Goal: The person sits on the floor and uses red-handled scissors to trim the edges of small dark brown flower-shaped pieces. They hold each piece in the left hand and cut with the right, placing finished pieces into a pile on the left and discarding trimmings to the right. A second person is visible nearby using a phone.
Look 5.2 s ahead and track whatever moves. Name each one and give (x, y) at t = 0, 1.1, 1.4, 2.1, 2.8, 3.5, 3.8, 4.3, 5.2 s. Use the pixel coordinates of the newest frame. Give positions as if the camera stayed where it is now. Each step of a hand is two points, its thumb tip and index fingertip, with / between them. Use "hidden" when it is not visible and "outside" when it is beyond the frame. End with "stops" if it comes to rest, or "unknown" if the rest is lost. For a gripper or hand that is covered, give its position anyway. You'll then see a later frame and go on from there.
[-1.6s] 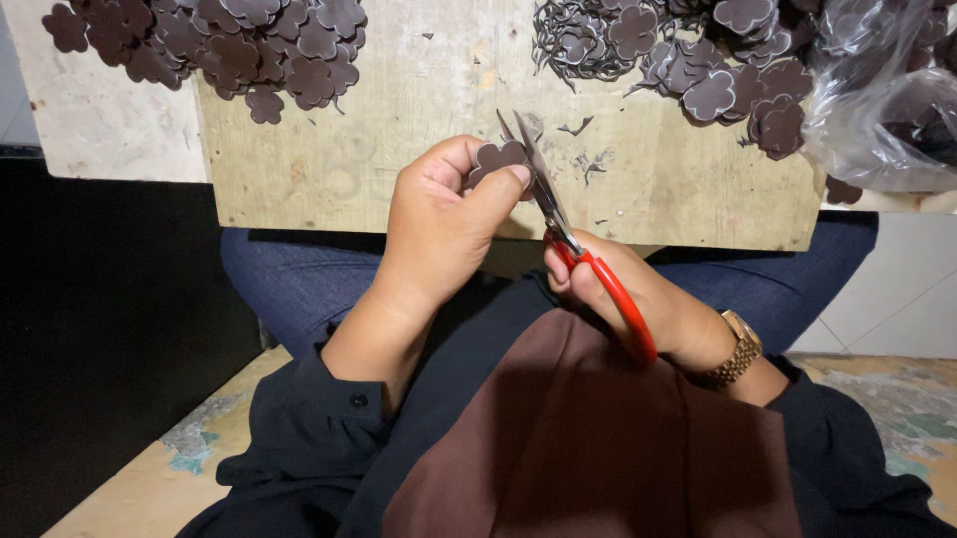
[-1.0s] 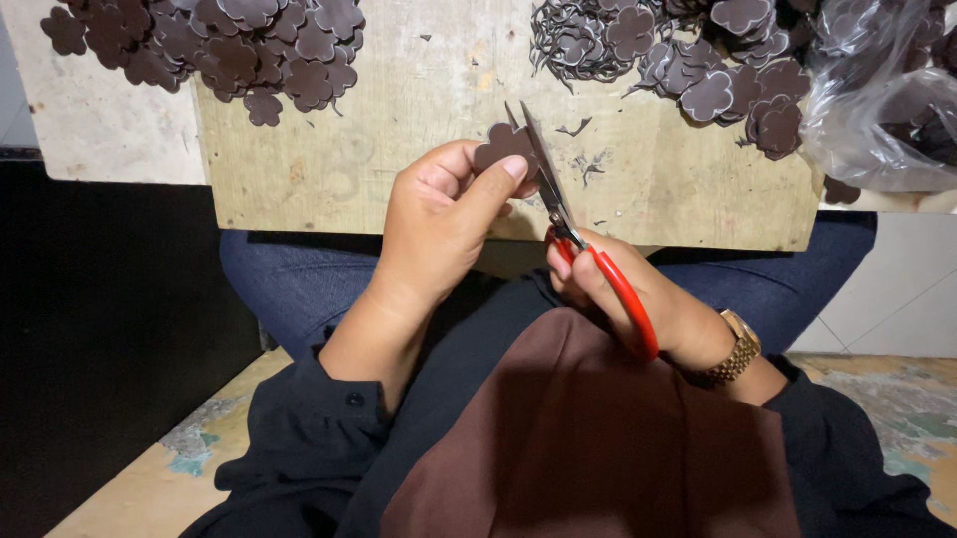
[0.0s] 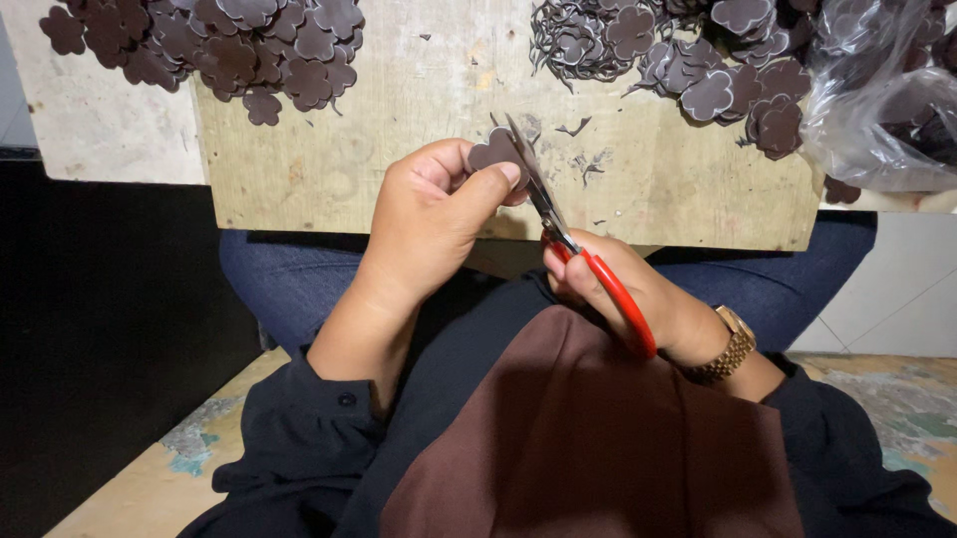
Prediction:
red-handled scissors: (562, 239) (562, 243) (566, 241) (561, 239) (570, 233) (566, 232) (589, 200) (634, 161) (707, 136)
dark brown flower-shaped piece: (498, 157) (507, 168) (518, 180) (516, 171) (537, 179) (508, 174) (488, 155) (282, 74) hidden
left hand: (508, 169)/(511, 180) (510, 177)/(507, 166) (524, 187)/(520, 179) (512, 170)/(511, 167) (531, 180)/(523, 184) (505, 173)/(501, 168) (483, 155)/(485, 150) (300, 83)/(278, 62) (587, 85)/outside
right hand: (568, 260)/(564, 287) (572, 274)/(549, 282) (582, 274)/(540, 277) (578, 260)/(553, 283) (578, 251)/(554, 271) (570, 254)/(567, 280) (588, 222)/(571, 243) (626, 183)/(608, 210) (694, 162)/(670, 187)

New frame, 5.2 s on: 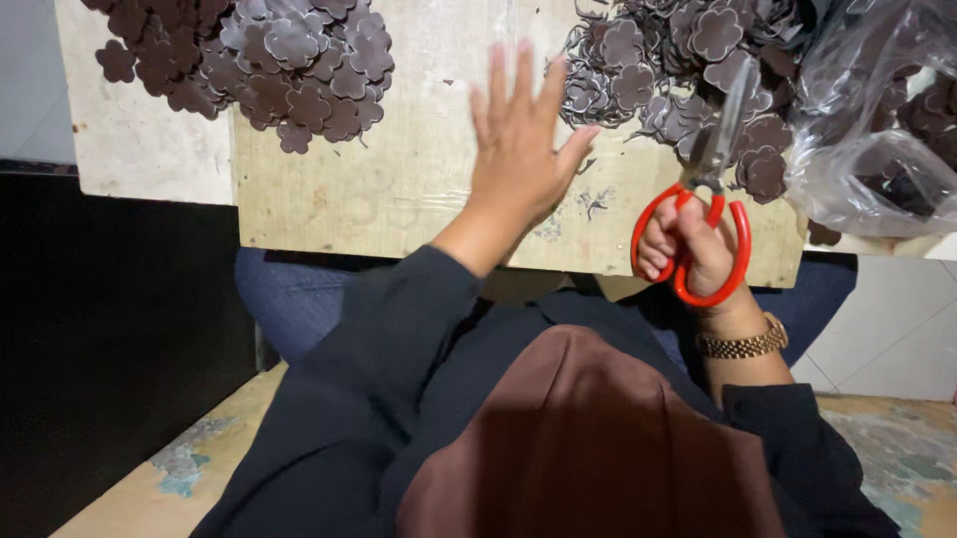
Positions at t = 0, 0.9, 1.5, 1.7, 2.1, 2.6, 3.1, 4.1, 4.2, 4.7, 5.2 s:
red-handled scissors: (701, 181) (668, 163) (669, 170) (669, 169) (670, 165) (673, 165) (672, 164) (671, 168) (672, 169) (632, 239) (614, 249)
dark brown flower-shaped piece: (632, 85) (632, 93) (610, 61) (600, 66) (572, 102) (568, 111) (581, 108) (565, 126) (570, 133) (591, 150) (597, 156)
left hand: (593, 131)/(557, 54) (629, 82)/(619, 70) (589, 66)/(586, 33) (587, 71)/(581, 49) (555, 109)/(548, 68) (565, 119)/(555, 70) (574, 142)/(563, 105) (542, 125)/(555, 122) (548, 143)/(555, 134) (572, 166)/(565, 163) (578, 175)/(567, 174)
right hand: (690, 203)/(667, 225) (628, 181)/(628, 201) (623, 189)/(623, 201) (623, 189)/(624, 203) (625, 187)/(625, 203) (625, 188)/(629, 199) (625, 188)/(628, 201) (622, 188)/(628, 197) (620, 188)/(624, 202) (595, 285)/(585, 270) (585, 304)/(577, 279)

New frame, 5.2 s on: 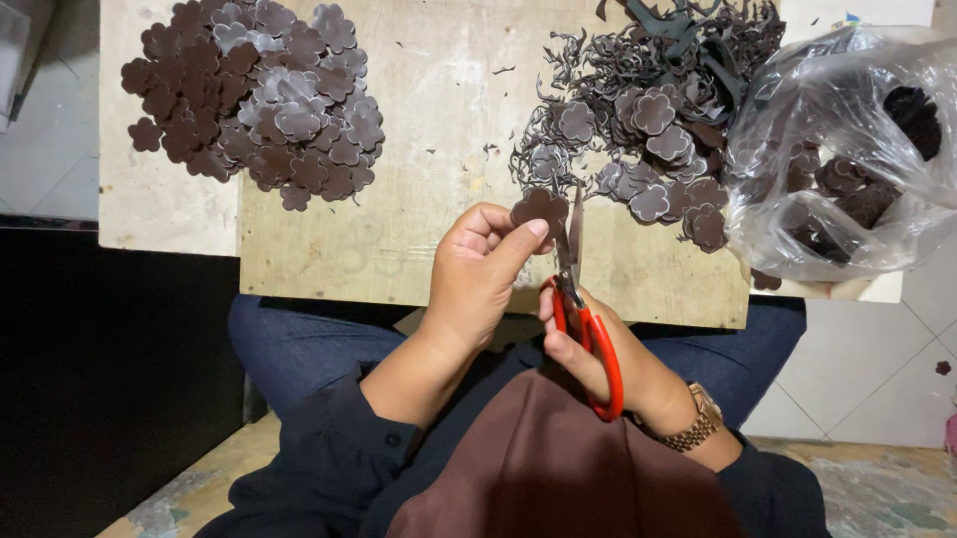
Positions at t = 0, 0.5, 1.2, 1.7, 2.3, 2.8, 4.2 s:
red-handled scissors: (571, 291) (567, 292) (564, 292) (563, 293) (563, 295) (559, 298) (549, 293)
dark brown flower-shaped piece: (540, 214) (537, 214) (534, 213) (533, 219) (528, 219) (525, 222) (520, 237)
right hand: (546, 340)/(542, 319) (568, 334)/(542, 318) (573, 320)/(548, 327) (574, 330)/(540, 322) (570, 320)/(550, 332) (567, 316)/(550, 336) (562, 313)/(537, 331)

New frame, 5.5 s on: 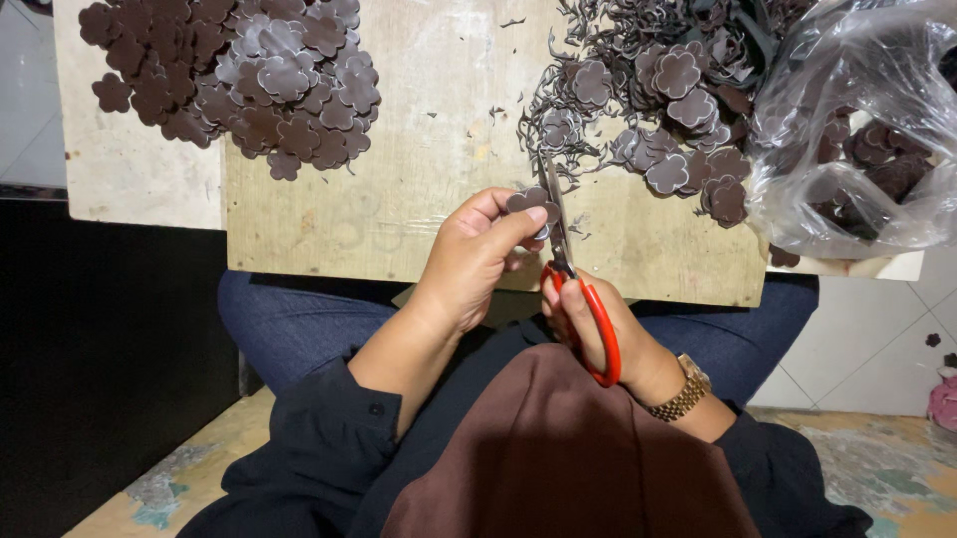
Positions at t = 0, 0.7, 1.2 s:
dark brown flower-shaped piece: (532, 212) (512, 228) (507, 231)
left hand: (533, 212)/(534, 212) (524, 219)/(522, 231) (522, 222)/(516, 238)
right hand: (570, 284)/(555, 309) (567, 307)/(544, 316) (562, 300)/(555, 324)

